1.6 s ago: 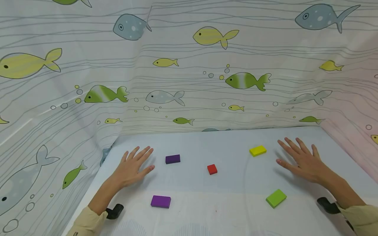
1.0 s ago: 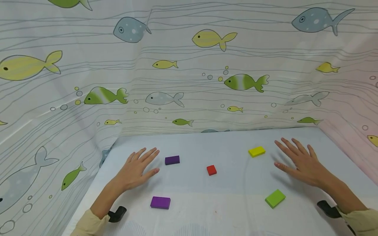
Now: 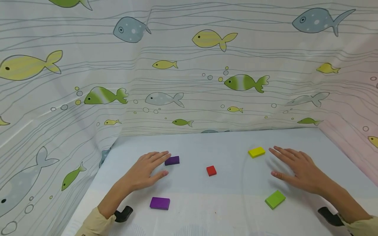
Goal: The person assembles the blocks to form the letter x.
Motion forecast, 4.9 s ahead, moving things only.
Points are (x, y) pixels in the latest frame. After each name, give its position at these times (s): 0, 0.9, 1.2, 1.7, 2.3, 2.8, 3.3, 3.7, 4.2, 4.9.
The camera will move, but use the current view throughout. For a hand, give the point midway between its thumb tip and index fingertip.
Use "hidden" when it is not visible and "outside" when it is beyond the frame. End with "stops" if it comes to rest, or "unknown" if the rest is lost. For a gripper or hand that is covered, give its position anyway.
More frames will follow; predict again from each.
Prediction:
left hand: (165, 165) (179, 169) (182, 170) (188, 174) (194, 175) (198, 176) (204, 178) (206, 181) (207, 181) (208, 183)
right hand: (269, 162) (267, 174) (267, 179) (268, 183) (268, 191) (270, 195) (271, 199) (272, 200) stops

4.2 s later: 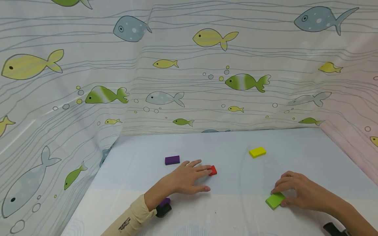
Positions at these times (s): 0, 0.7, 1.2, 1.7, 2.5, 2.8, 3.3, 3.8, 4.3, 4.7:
green rectangular block: (275, 201) (275, 201) (274, 200) (272, 195) (264, 187) (260, 184) (254, 181) (247, 180) (241, 178) (235, 177)
right hand: (274, 202) (274, 201) (273, 202) (272, 199) (264, 190) (261, 188) (254, 185) (247, 184) (240, 182) (234, 182)

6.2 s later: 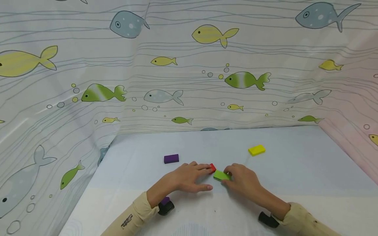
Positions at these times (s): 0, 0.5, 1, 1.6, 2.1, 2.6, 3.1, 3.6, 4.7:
right hand: (221, 180) (219, 182) (217, 182) (215, 181) (213, 181) (213, 182) (211, 178) (211, 181) (213, 182)

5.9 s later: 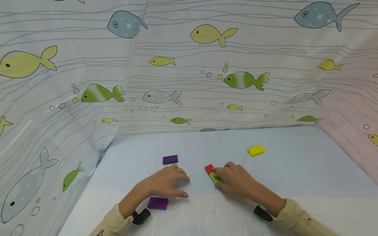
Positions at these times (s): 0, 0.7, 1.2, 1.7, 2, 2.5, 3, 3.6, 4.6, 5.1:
bright purple rectangular block: (158, 203) (158, 203) (158, 203) (158, 203) (158, 203) (160, 203) (164, 199) (177, 189) (190, 178) (195, 175)
left hand: (185, 191) (167, 203) (159, 205) (157, 208) (157, 208) (158, 208) (163, 203) (176, 192) (188, 181) (192, 178)

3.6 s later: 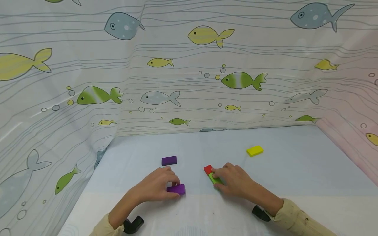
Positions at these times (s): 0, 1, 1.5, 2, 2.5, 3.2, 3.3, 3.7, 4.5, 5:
bright purple rectangular block: (176, 190) (189, 179) (194, 176) (198, 175) (200, 175) stops
left hand: (175, 193) (187, 182) (192, 179) (195, 179) (197, 178) (198, 178) (198, 178) (199, 177) (200, 175) (205, 178)

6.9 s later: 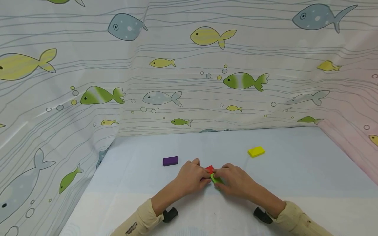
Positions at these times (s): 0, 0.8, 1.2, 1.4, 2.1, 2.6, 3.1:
right hand: (211, 183) (222, 172) (231, 167) (236, 165) (245, 158) (248, 154) (251, 153)

